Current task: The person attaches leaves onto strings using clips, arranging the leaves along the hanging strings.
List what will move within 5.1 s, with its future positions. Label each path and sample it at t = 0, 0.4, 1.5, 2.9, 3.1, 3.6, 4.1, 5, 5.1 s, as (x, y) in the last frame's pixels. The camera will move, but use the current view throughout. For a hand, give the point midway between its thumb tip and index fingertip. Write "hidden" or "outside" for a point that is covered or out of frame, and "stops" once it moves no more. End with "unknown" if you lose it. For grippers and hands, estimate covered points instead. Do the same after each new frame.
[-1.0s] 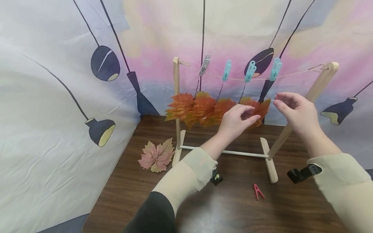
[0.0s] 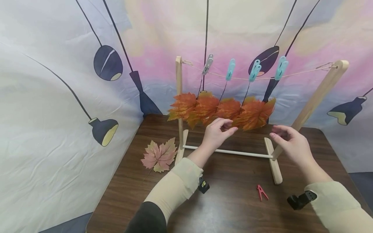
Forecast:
left hand: (231, 126) (219, 133) (194, 143) (159, 163) (157, 165) (144, 169) (140, 172) (142, 176) (141, 175)
right hand: (269, 131) (266, 142) (258, 171) (258, 194) stops

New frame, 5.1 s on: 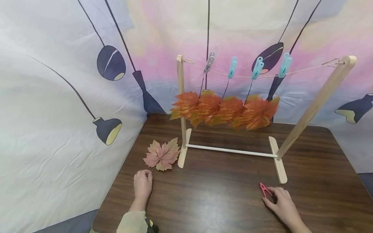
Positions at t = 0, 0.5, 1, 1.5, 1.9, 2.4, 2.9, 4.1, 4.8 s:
artificial maple leaf: (162, 155) (160, 154) (157, 155) (162, 145) (170, 152) (175, 168) (189, 161) (208, 157) (215, 154)
red clothespin: (265, 189) (264, 189) (265, 189) (264, 189) (264, 189) (266, 189) (267, 182) (284, 164) (292, 150)
left hand: (145, 173) (143, 173) (135, 170) (137, 157) (143, 150) (161, 145) (177, 141) (199, 135) (208, 131)
right hand: (262, 195) (261, 195) (262, 195) (261, 195) (261, 195) (262, 194) (266, 185) (280, 159) (289, 145)

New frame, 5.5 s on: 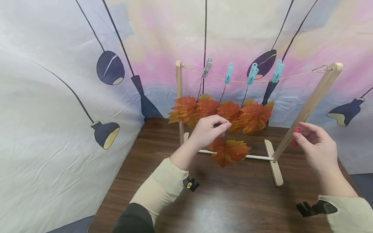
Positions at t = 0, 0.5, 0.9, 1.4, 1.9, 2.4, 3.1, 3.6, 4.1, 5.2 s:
artificial maple leaf: (229, 151) (232, 149) (231, 145) (243, 138) (250, 140) (262, 140) (276, 133) (270, 128) (279, 128) (286, 122)
red clothespin: (296, 136) (299, 128) (302, 121) (309, 106) (314, 97) (319, 88) (317, 80) (314, 72) (316, 65) (305, 63)
left hand: (225, 126) (232, 123) (240, 120) (248, 118) (258, 115) (270, 108) (286, 101) (287, 96) (293, 91) (294, 81)
right hand: (293, 129) (295, 122) (299, 113) (304, 99) (310, 88) (316, 78) (317, 66) (313, 60) (315, 51) (307, 49)

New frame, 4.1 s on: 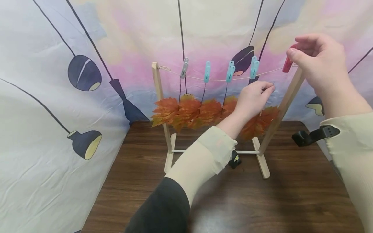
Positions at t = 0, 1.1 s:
artificial maple leaf: (261, 123) (266, 117)
red clothespin: (289, 60) (279, 58)
left hand: (271, 87) (271, 77)
right hand: (287, 46) (280, 44)

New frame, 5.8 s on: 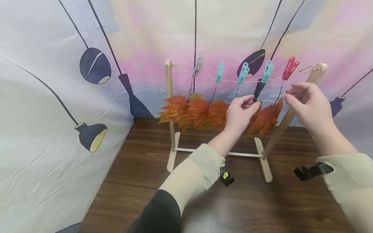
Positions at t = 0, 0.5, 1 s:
left hand: (254, 100) (244, 108) (233, 116)
right hand: (286, 90) (271, 111) (263, 123)

